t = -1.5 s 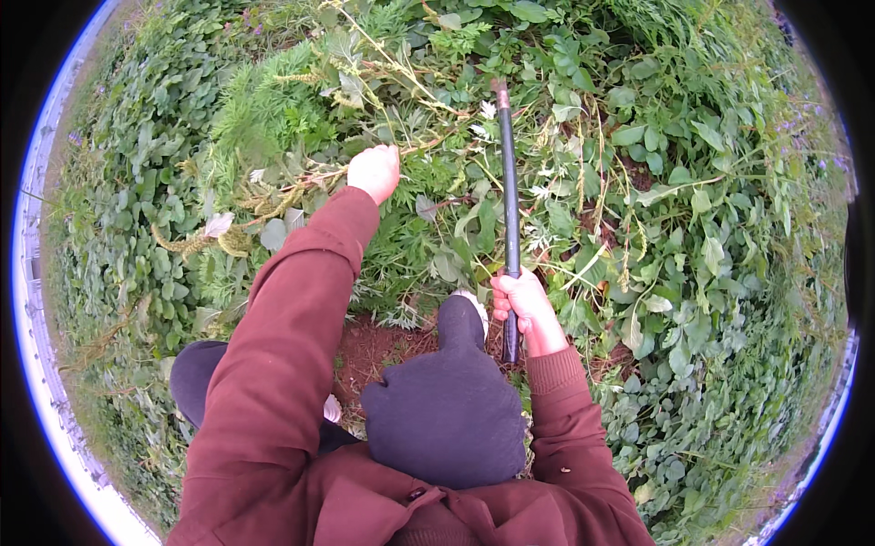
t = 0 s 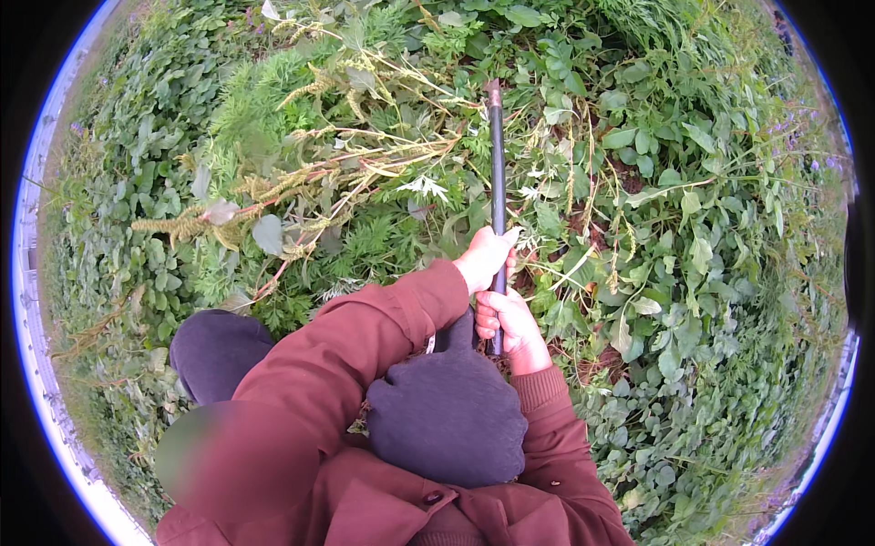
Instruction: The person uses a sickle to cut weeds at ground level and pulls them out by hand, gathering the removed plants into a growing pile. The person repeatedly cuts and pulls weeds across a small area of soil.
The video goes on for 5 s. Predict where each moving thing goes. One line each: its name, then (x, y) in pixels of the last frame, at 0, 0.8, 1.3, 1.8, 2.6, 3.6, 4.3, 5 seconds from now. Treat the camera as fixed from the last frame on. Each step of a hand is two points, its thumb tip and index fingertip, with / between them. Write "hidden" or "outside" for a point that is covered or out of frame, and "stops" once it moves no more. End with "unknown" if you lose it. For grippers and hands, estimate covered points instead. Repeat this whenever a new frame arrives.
black-handled sickle: (498, 198) (600, 209) (561, 214) (579, 187) (579, 239) (610, 175) (554, 243) (480, 188)
large bundle of seed-headed weed stalks: (342, 171) (342, 171) (347, 170) (339, 181) (342, 194) (348, 206) (326, 222) (313, 243)
left hand: (518, 231)/(515, 241) (492, 226)/(465, 202) (432, 184)/(400, 133) (371, 174)/(374, 153) (364, 189)/(367, 176) (371, 209)/(372, 198) (326, 241)/(331, 228) (306, 264)/(311, 250)
right hand: (481, 294)/(486, 298) (547, 330)/(559, 329) (527, 323)/(533, 326) (548, 301)/(557, 304) (519, 344)/(526, 343) (544, 293)/(552, 296) (522, 350)/(529, 349) (470, 259)/(476, 258)

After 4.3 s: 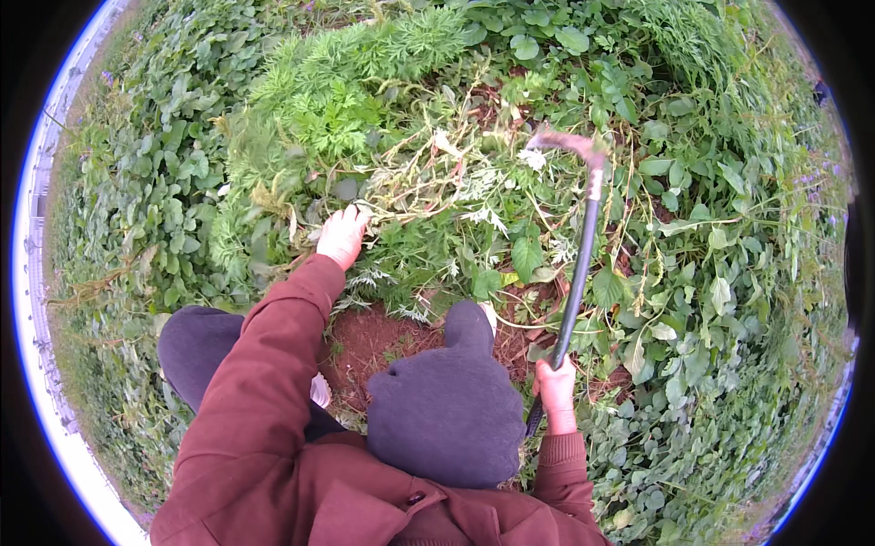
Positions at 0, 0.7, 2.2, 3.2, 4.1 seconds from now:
black-handled sickle: (584, 259) (520, 196) (516, 196) (536, 396) (566, 369)
large bundle of seed-headed weed stalks: (358, 207) (341, 227) (342, 243) (326, 263) (373, 251)
left hand: (356, 227)/(363, 214) (332, 247)/(339, 233) (346, 259)/(352, 245) (358, 268)/(380, 237) (382, 271)/(424, 239)
right hand: (540, 360)/(546, 360) (501, 264)/(507, 264) (517, 266)/(518, 261) (596, 531)/(606, 519) (621, 498)/(627, 489)

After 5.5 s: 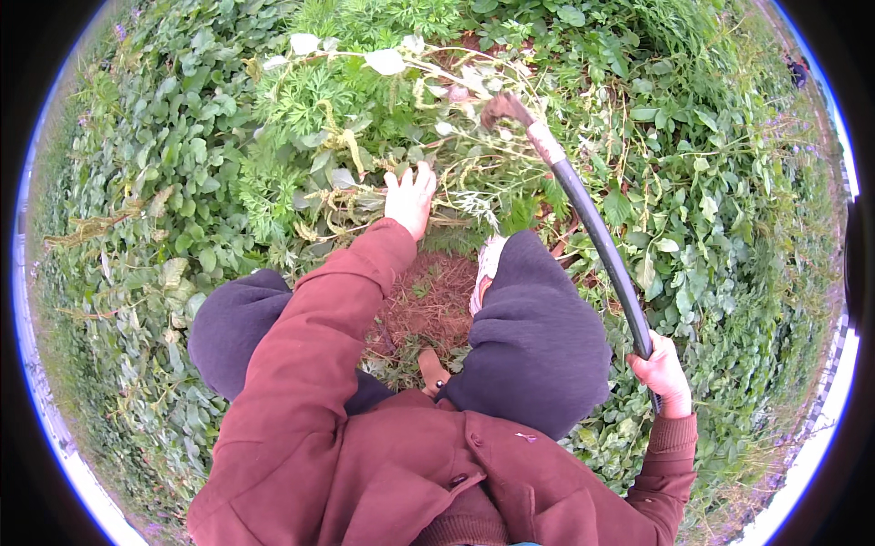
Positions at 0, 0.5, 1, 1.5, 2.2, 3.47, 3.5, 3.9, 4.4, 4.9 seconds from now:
black-handled sickle: (596, 229) (589, 217) (537, 235) (552, 232) (616, 132) (170, 114) (169, 112) (184, 78) (199, 62) (260, 53)
large bundle of seed-headed weed stalks: (399, 198) (401, 193) (402, 177) (403, 172) (358, 128) outside outside outside (370, 543) hidden
left hand: (419, 196)/(430, 170) (420, 202)/(432, 176) (420, 203)/(437, 183) (418, 197)/(434, 172) (373, 149)/(373, 128) outside outside (368, 532)/(373, 539) (314, 458)/(308, 460) (340, 431)/(336, 424)
right hand: (632, 359)/(636, 355) (607, 336)/(609, 326) (590, 336)/(589, 323) (595, 332)/(596, 322) (605, 281)/(616, 281) (234, 136)/(235, 111) (237, 135)/(239, 110) (257, 112)/(268, 106) (292, 111)/(296, 105) (319, 120)/(331, 111)

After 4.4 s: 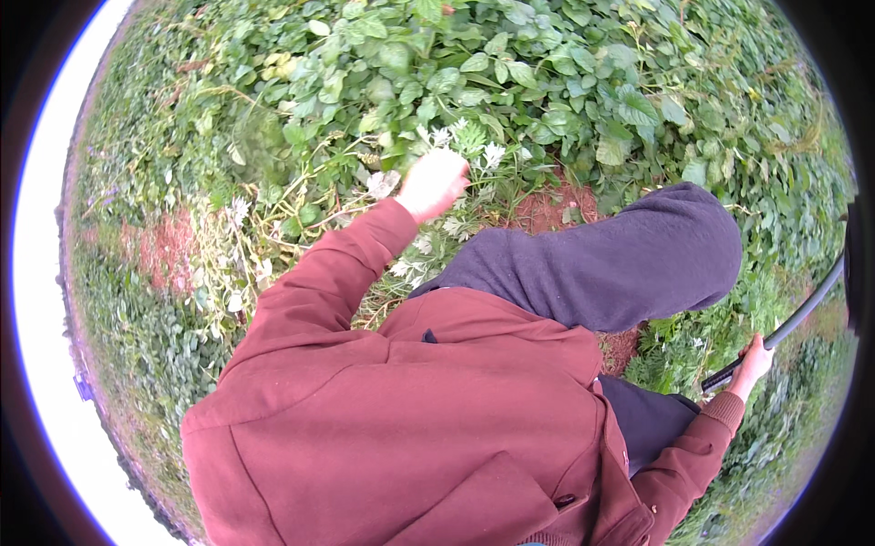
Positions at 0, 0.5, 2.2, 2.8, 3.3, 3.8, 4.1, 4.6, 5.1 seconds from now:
black-handled sickle: (812, 303) (793, 373) (776, 344) (771, 338) (777, 318) (771, 326) (773, 329) (771, 321) (770, 314)
small bunch of leafy weed sprigs: hidden hidden hidden (661, 444) (677, 445) (670, 414) (688, 395) (692, 436) (688, 429)
left hand: (462, 187)/(458, 176) (465, 212)/(468, 206) (784, 343)/(772, 344) (779, 334)/(769, 338) (779, 318)/(770, 321) (776, 327)/(766, 327) (773, 333)/(763, 332) (767, 327)/(759, 325) (763, 322)/(757, 319)
right hand: (759, 331)/(761, 337) (758, 381)/(756, 387) (659, 462)/(661, 467) (663, 446)/(666, 444) (670, 452)/(666, 454) (667, 414)/(660, 413) (680, 401)/(683, 403) (679, 445)/(691, 443) (677, 427)/(676, 422)

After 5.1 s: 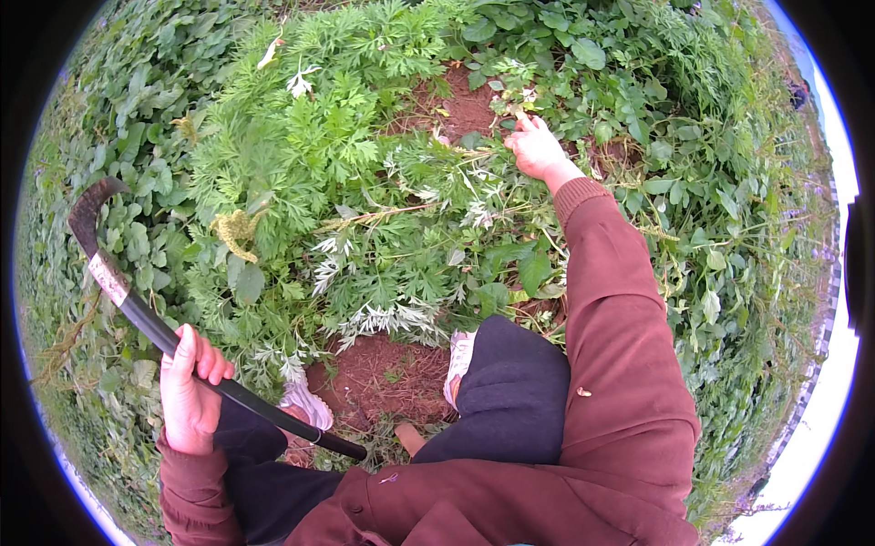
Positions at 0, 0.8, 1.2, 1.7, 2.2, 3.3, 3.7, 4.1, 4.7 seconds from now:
black-handled sickle: (165, 341) (176, 351) (172, 349) (173, 336) (181, 336) (171, 323) (160, 340) (155, 343) (170, 351)
small bunch of leafy weed sprigs: (520, 123) (413, 294) (554, 163) (534, 186) (541, 175) (603, 161) (601, 150) (379, 129) (393, 206)
left hand: (184, 327)/(192, 340) (202, 345)/(209, 349) (202, 345)/(207, 350) (196, 330)/(204, 339) (210, 330)/(215, 338) (198, 321)/(203, 327) (183, 333)/(191, 355) (181, 340)/(189, 356) (203, 353)/(212, 363)
right hand: (518, 150)/(510, 149) (465, 281)/(461, 279) (558, 177)/(552, 156) (554, 184)/(554, 184) (564, 197)/(563, 193) (608, 184)/(610, 186) (594, 168)/(596, 174) (400, 150)/(401, 154) (414, 240)/(405, 230)

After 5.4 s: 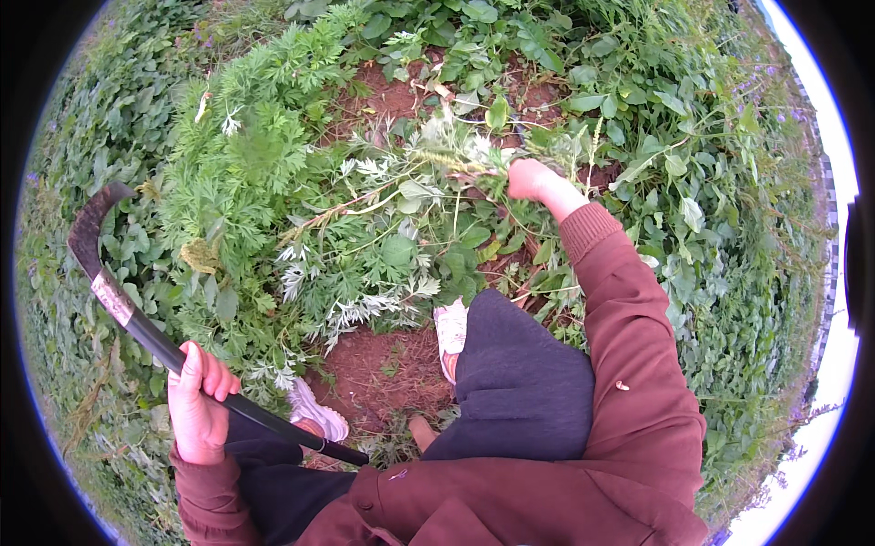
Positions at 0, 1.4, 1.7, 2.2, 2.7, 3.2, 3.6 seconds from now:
small bunch of leafy weed sprigs: (485, 164) (620, 147) (616, 125) (599, 122) (519, 147) (553, 171) (612, 163)
right hand: (510, 189)/(515, 183) (595, 164)/(616, 158) (595, 138)/(612, 132) (584, 147)/(593, 141) (512, 177)/(516, 183) (560, 197)/(557, 187) (604, 186)/(614, 177)

